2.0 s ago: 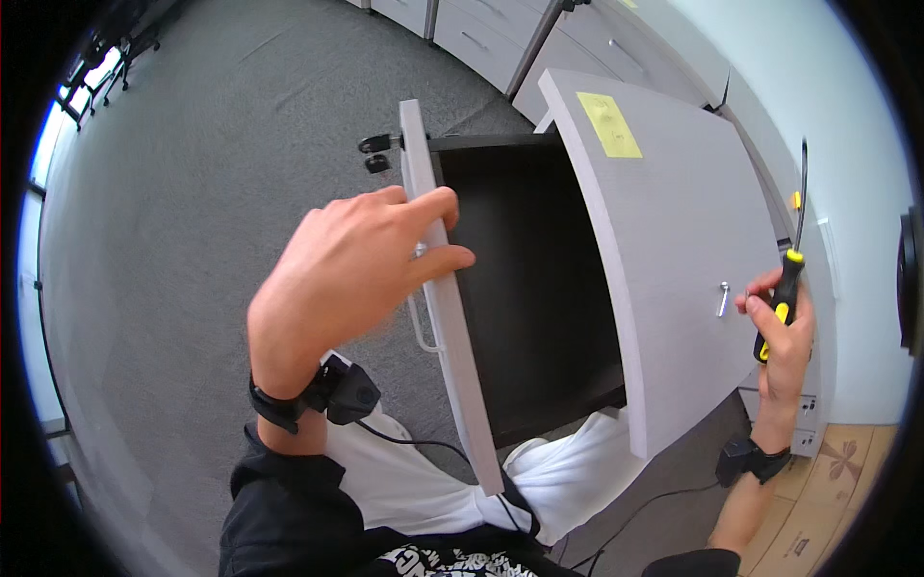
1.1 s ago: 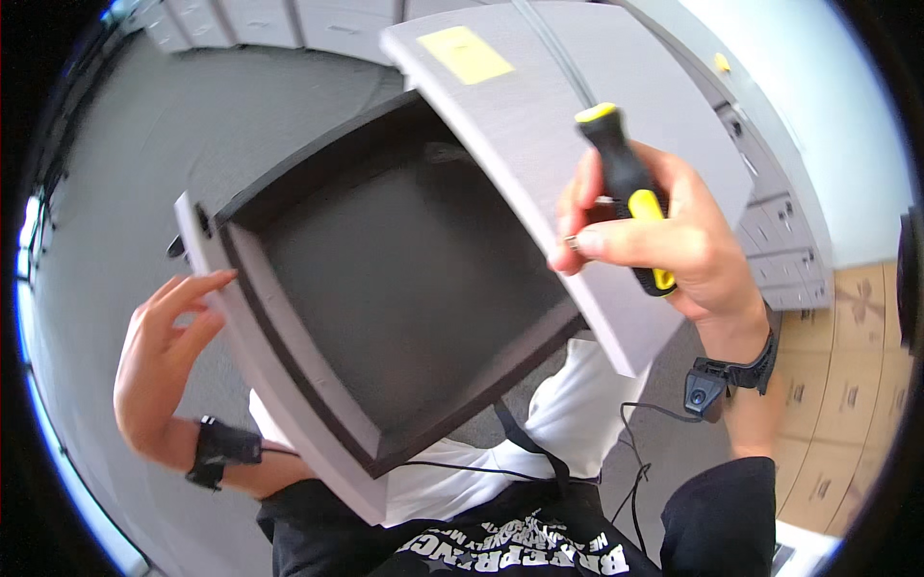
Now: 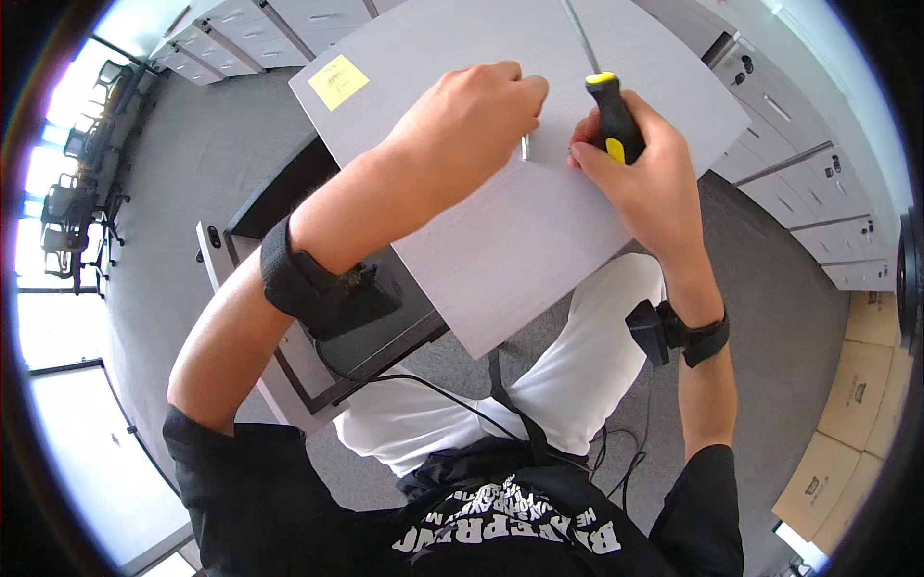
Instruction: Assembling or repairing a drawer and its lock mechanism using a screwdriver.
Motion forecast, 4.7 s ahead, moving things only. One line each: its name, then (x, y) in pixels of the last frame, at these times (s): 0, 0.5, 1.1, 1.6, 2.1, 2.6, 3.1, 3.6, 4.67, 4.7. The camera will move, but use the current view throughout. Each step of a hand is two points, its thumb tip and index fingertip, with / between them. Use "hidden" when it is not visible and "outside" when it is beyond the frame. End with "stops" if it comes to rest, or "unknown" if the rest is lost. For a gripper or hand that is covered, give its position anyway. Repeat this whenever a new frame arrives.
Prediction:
black and yellow screwdriver: (605, 89) (555, 85) (626, 89) (661, 85) (669, 111) (609, 79) (565, 80) (562, 67) (568, 58) (568, 58)
silver metal lock cam with pin: (525, 144) (335, 216) (310, 256) (307, 247) (317, 221) (322, 211) (319, 210) stops
left hand: (530, 122)/(523, 107) (320, 191)/(311, 197) (301, 234)/(298, 239) (295, 229)/(295, 234) (301, 218)/(296, 222) (302, 213)/(301, 213) (302, 211)/(298, 211) (296, 214)/(294, 213) stops
right hand: (582, 149)/(589, 134) (563, 145)/(575, 133) (602, 121)/(614, 123) (632, 126)/(638, 121) (646, 146)/(665, 137) (594, 120)/(609, 105) (555, 132)/(577, 102) (551, 123)/(576, 98) (557, 102)/(575, 74) (557, 105)/(573, 74)

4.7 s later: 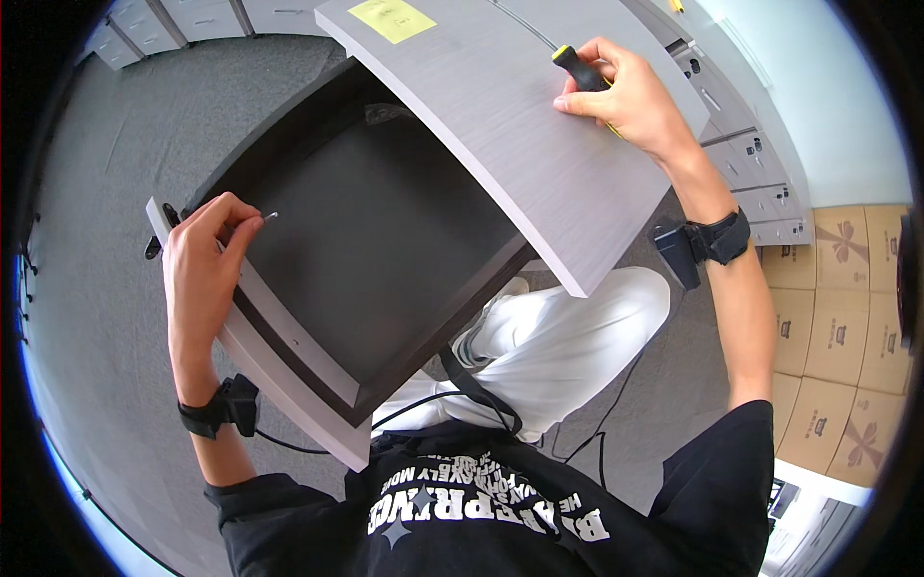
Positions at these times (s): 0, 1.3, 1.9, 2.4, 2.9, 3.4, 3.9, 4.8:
black and yellow screwdriver: (566, 59) (574, 80) (666, 130) (657, 136) (659, 134) (577, 133) (552, 168) (553, 156)
silver metal lock cam with pin: (270, 216) (267, 215) (262, 215) (256, 218) (255, 215) (173, 192) (174, 197) (170, 249)
small silver screw: hidden (564, 130) (567, 133) (563, 131) (570, 115) (410, 82) (392, 137) (409, 126)
left hand: (254, 221)/(246, 222) (250, 217)/(250, 218) (246, 217)/(243, 217) (242, 218)/(240, 218) (238, 216)/(240, 213) (167, 204)/(165, 185) (157, 208)/(159, 197) (133, 231)/(140, 222)
right hand: (554, 100)/(564, 73) (560, 132)/(571, 97) (671, 143)/(678, 127) (665, 147)/(668, 131) (665, 148)/(672, 130) (596, 158)/(596, 133) (572, 187)/(577, 169) (568, 177)/(568, 159)

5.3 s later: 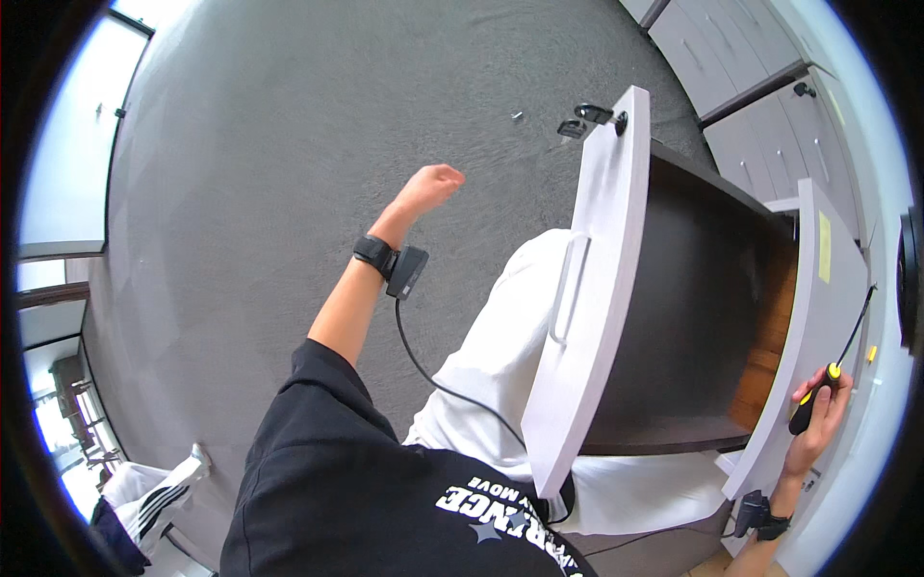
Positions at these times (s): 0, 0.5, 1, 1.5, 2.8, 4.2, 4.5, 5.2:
black and yellow screwdriver: (833, 372) (848, 378) (851, 371) (852, 372) (834, 331) (778, 389) (733, 419) (728, 444)
silver metal lock cam with pin: (517, 115) (517, 115) (517, 115) (506, 131) (813, 284) hidden (671, 541) (550, 448)
small silver screw: hidden hidden hidden hidden (864, 191) (753, 211) (609, 304) (595, 372)
left hand: (456, 183)/(462, 178) (492, 170)/(494, 156) (493, 160)/(498, 132) (491, 165)/(490, 137) (499, 151)/(509, 144) (597, 422)/(572, 419) (619, 391)/(560, 404) (621, 439)/(636, 421)
right hand: (823, 386)/(823, 372) (841, 394)/(832, 375) (841, 389)/(834, 364) (844, 389)/(831, 374) (825, 350)/(815, 338) (765, 419)/(770, 405) (734, 446)/(748, 422) (736, 468)/(745, 445)

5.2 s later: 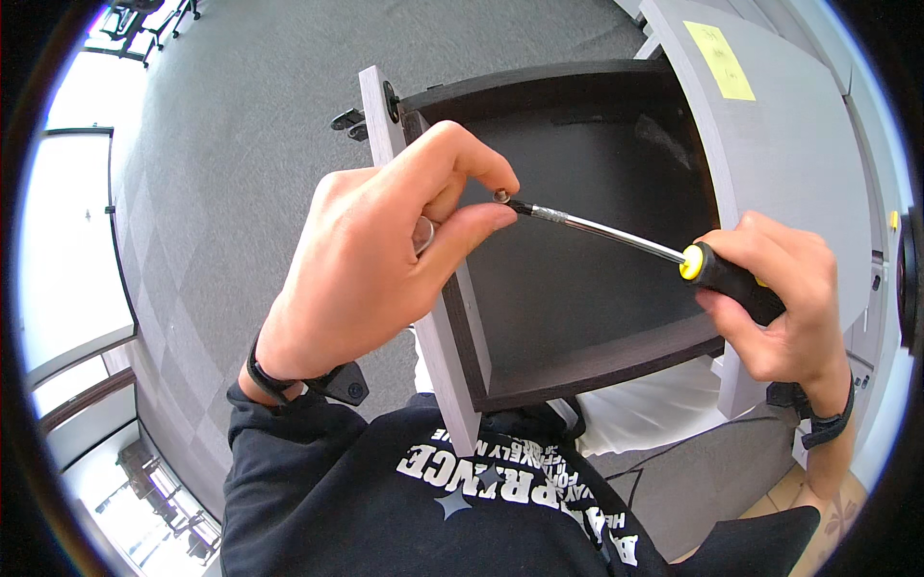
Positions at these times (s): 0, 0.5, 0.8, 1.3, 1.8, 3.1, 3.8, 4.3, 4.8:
black and yellow screwdriver: (690, 261) (702, 279) (699, 286) (704, 279) (703, 274) (742, 279) (748, 268) (750, 268) (757, 270)
silver metal lock cam with pin: (424, 235) (389, 234) (393, 240) (395, 237) (377, 245) (383, 82) (398, 69) (400, 85) (406, 90)
small silver screw: (502, 196) (481, 216) (475, 231) (470, 234) (462, 225) (606, 208) (609, 182) (612, 170) (614, 168)
left hand: (495, 215)/(494, 183) (503, 248)/(479, 207) (492, 261)/(471, 212) (489, 257)/(467, 209) (476, 282)/(449, 147) (390, 92)/(396, 78) (381, 66)/(393, 60) (386, 77)/(404, 66) (384, 93)/(399, 76)
right hand: (720, 303)/(711, 256) (721, 322)/(712, 260) (717, 328)/(711, 259) (729, 300)/(720, 237) (728, 293)/(724, 230) (737, 310)/(748, 269) (744, 306)/(754, 268) stops

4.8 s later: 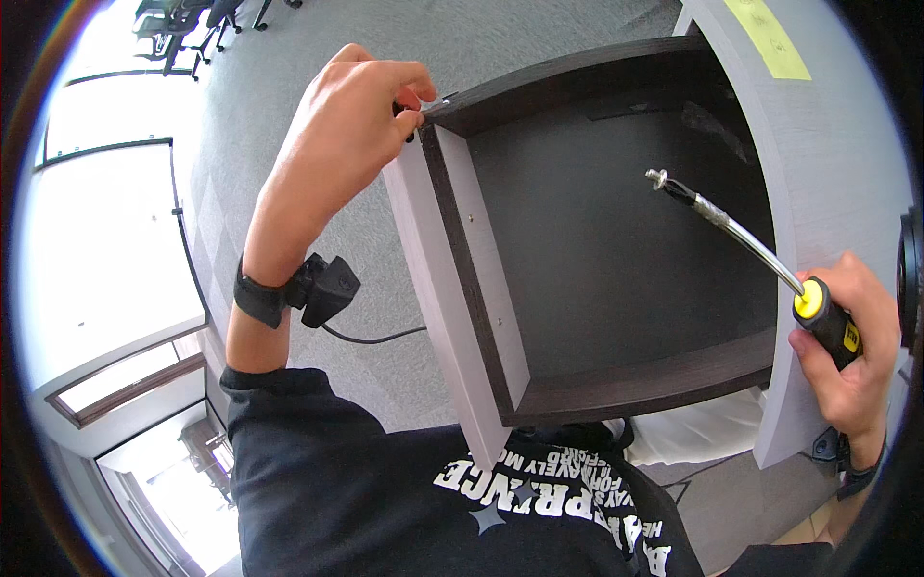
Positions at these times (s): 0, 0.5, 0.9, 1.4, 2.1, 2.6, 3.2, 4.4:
black and yellow screwdriver: (808, 297) (811, 301) (813, 308) (807, 308) (810, 303) (806, 308) (804, 310) (680, 155)
silver metal lock cam with pin: (435, 107) (434, 114) (432, 116) (431, 124) (432, 144) (433, 139) (433, 130) (425, 133)
small silver screw: (657, 177) (669, 168) (679, 170) (682, 172) (680, 163) (663, 174) (661, 175) (448, 157)
left hand: (413, 113)/(426, 93) (406, 127)/(406, 116) (407, 135)/(409, 122) (412, 140)/(409, 126) (411, 134)/(410, 117) (408, 139)/(411, 124) (414, 143)/(406, 131) (403, 150)/(398, 140)
right hand: (796, 338)/(806, 292) (796, 345)/(807, 291) (796, 352)/(809, 298) (792, 354)/(805, 300) (794, 351)/(807, 297) (794, 356)/(805, 299) (792, 358)/(802, 306) (750, 200)/(723, 131)

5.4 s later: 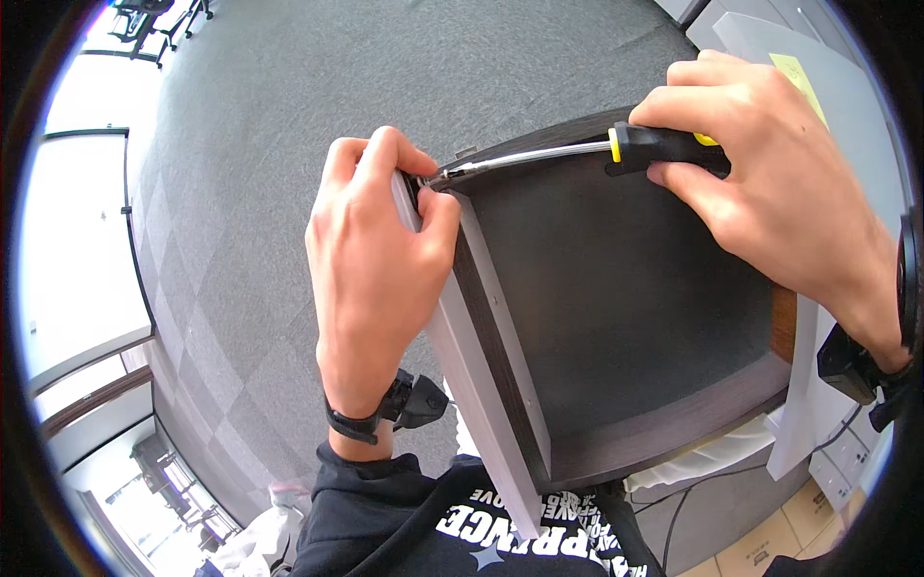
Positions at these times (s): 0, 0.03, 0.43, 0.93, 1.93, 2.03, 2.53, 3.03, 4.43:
right hand: (689, 165)/(670, 128) (690, 169)/(670, 132) (701, 149)/(679, 112) (686, 162)/(664, 122) (669, 173)/(651, 132) (670, 177)/(654, 134) (682, 184)/(659, 137) (682, 178)/(660, 133) (674, 176)/(657, 134)

